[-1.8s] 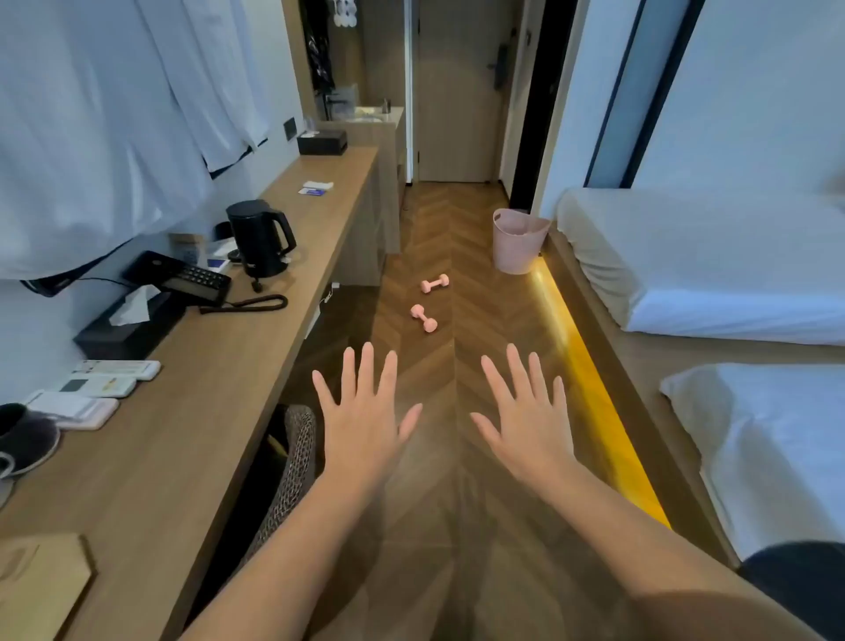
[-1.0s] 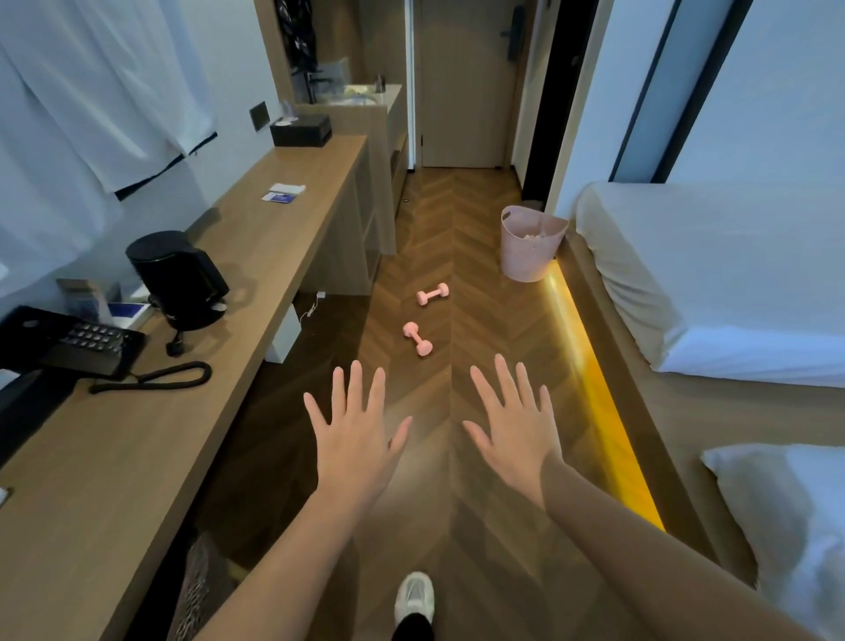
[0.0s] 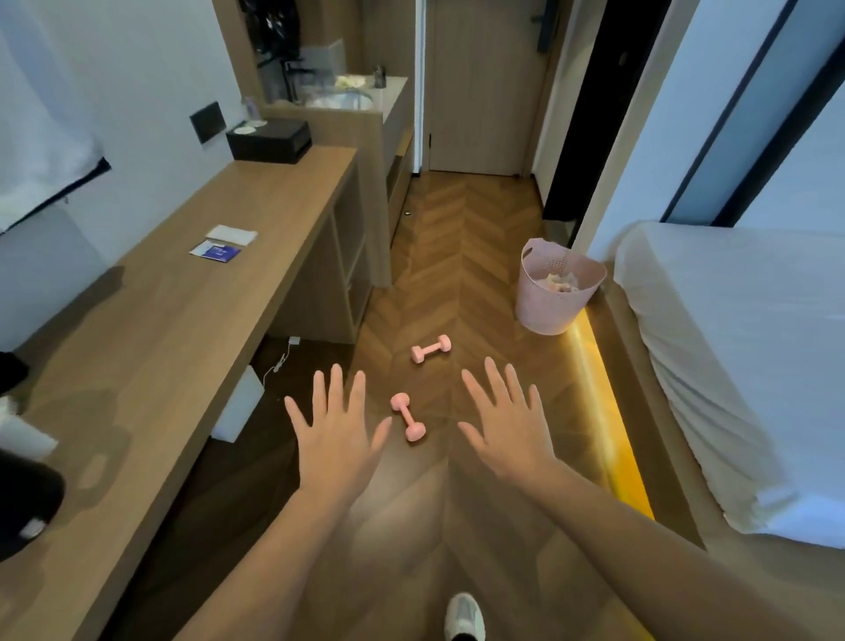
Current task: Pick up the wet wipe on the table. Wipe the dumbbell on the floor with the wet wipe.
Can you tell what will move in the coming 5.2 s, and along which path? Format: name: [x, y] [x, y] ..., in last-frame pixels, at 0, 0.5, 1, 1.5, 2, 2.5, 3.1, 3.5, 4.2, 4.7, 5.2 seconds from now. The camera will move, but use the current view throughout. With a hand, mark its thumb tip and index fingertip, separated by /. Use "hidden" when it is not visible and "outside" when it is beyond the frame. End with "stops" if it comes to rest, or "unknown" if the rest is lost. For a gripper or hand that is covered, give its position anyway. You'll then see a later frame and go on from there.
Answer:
white wet wipe: [232, 234] [232, 234] [232, 234] [232, 234] [232, 234] [232, 234] [251, 218] [308, 206] [375, 248] [396, 301] [406, 358]
left hand: [392, 415]/[358, 372] [369, 300]/[338, 277] [346, 241]/[320, 226] [320, 229]/[290, 224] [259, 229]/[233, 227] [225, 239]/[208, 236] [242, 225]/[237, 213] [295, 207]/[294, 207] [360, 245]/[349, 251] [383, 301]/[370, 309] [399, 367]/[394, 368]
right hand: [459, 417]/[467, 368] [422, 301]/[419, 267] [389, 240]/[384, 217] [337, 222]/[321, 205] [274, 224]/[258, 209] [241, 234]/[228, 230] [254, 213]/[250, 213] [308, 198]/[306, 199] [378, 239]/[375, 240] [400, 291]/[397, 295] [407, 351]/[406, 346]

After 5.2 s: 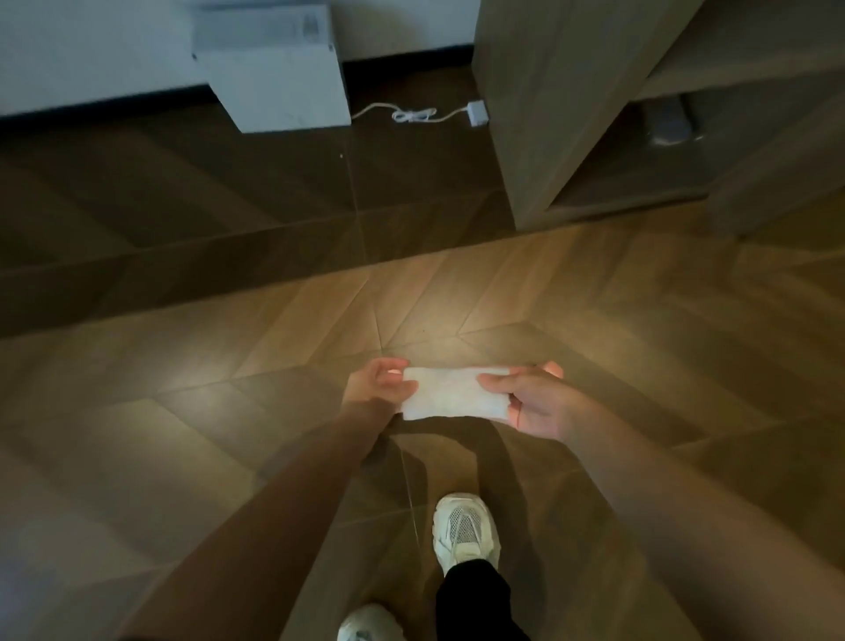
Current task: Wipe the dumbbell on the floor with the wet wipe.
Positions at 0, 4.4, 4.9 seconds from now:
white wet wipe: [456, 394] [339, 330] [384, 353]
right hand: [477, 389]/[495, 377] [359, 355]/[327, 313] [391, 341]/[357, 353]

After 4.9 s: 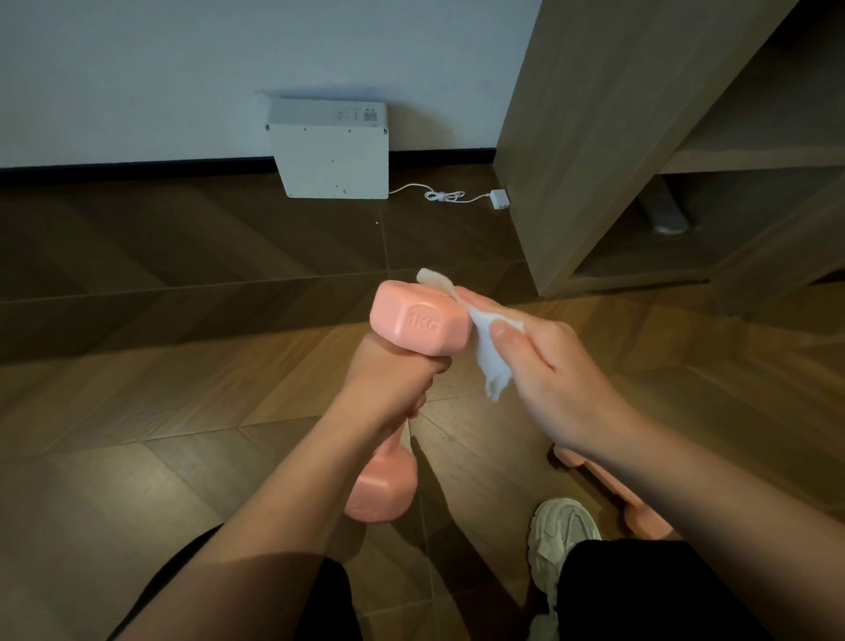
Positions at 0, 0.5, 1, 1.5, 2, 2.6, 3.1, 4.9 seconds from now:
white wet wipe: [483, 333] [492, 319] [494, 352] [479, 443] [486, 372] [487, 330] [486, 370] [481, 329]
pink 1 kg dumbbell: hidden [385, 398] [400, 402] [386, 412] [389, 429] [389, 402] [391, 400] [400, 411]
right hand: [491, 321]/[456, 329] [522, 291]/[517, 288] [522, 315]/[504, 308] [464, 403]/[455, 422] [482, 346]/[473, 337] [505, 344]/[482, 341] [491, 354]/[485, 348] [474, 328]/[482, 311]

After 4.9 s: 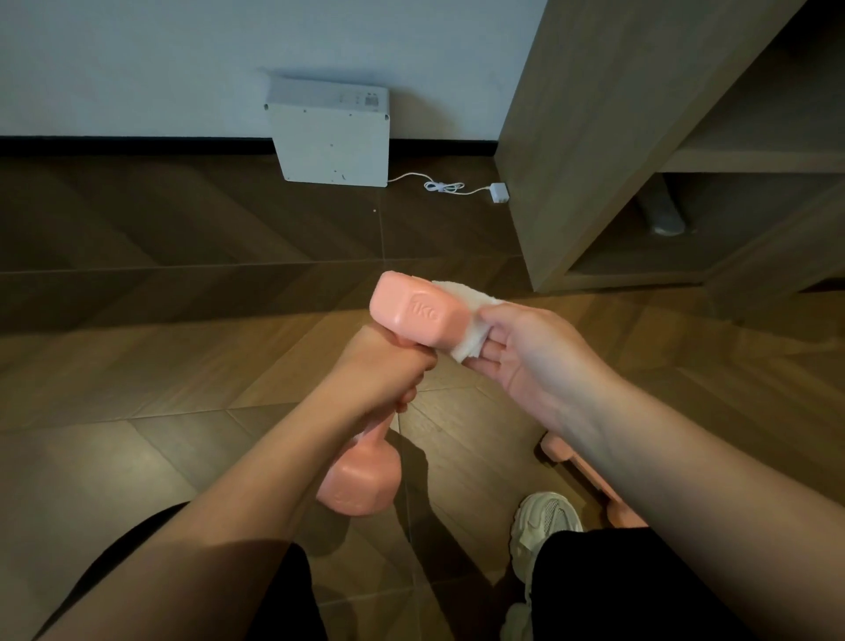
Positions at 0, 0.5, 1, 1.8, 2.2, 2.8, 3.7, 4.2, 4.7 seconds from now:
white wet wipe: [473, 317] [467, 310] [480, 333] [500, 369] [445, 370] [428, 324] [389, 299] [441, 300] [405, 307]
pink 1 kg dumbbell: [388, 397] [380, 411] [372, 428] [396, 310] [313, 316] [294, 307] [283, 308] [297, 279] [275, 297]
right hand: [465, 316]/[474, 299] [466, 319]/[470, 300] [424, 324]/[418, 335] [464, 306]/[470, 314] [401, 367]/[401, 324] [367, 390]/[381, 299] [353, 393]/[363, 284] [385, 368]/[390, 281] [381, 390]/[387, 288]

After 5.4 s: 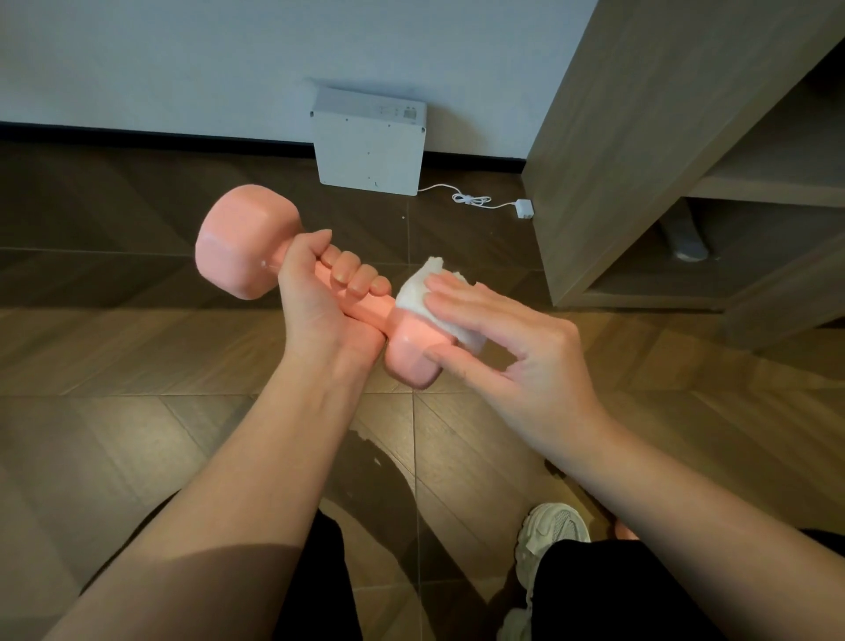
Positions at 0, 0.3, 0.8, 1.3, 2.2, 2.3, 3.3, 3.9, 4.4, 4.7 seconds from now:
white wet wipe: [433, 300] [465, 272] [451, 284] [422, 301] [454, 296] [451, 299] [448, 280] [434, 297] [442, 348] [449, 352]
pink 1 kg dumbbell: [338, 291] [357, 265] [342, 279] [333, 297] [340, 291] [336, 295] [359, 281] [337, 281] [359, 291] [361, 300]
left hand: [339, 234]/[330, 268] [349, 204]/[356, 233] [350, 224]/[337, 263] [342, 243]/[330, 278] [341, 230]/[330, 272] [337, 233]/[329, 272] [362, 221]/[362, 251] [348, 221]/[338, 258] [391, 244]/[377, 277] [393, 252]/[376, 279]
right hand: [426, 352]/[432, 285] [422, 374]/[450, 254] [423, 373]/[434, 270] [429, 356]/[425, 286] [430, 371]/[439, 274] [432, 364]/[442, 274] [431, 382]/[440, 267] [418, 363]/[417, 279] [417, 440]/[396, 338] [414, 424]/[404, 339]

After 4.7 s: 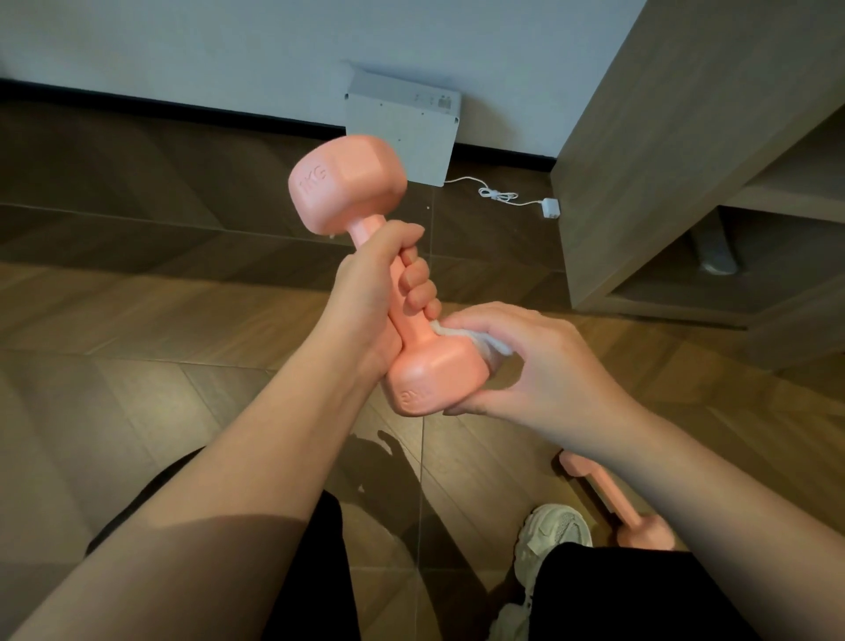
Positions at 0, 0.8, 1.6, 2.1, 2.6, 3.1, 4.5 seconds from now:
white wet wipe: [477, 338] [460, 342] [445, 340] [447, 340] [476, 348] [476, 339] [461, 353]
left hand: [428, 234]/[411, 260] [440, 241]/[417, 271] [430, 216]/[400, 263] [439, 222]/[421, 252] [435, 223]/[412, 266] [424, 220]/[408, 252] [429, 215]/[404, 263]
right hand: [436, 407]/[432, 322] [423, 414]/[420, 332] [437, 410]/[432, 336] [427, 418]/[433, 341] [441, 409]/[438, 339] [445, 402]/[444, 318] [427, 422]/[425, 346]

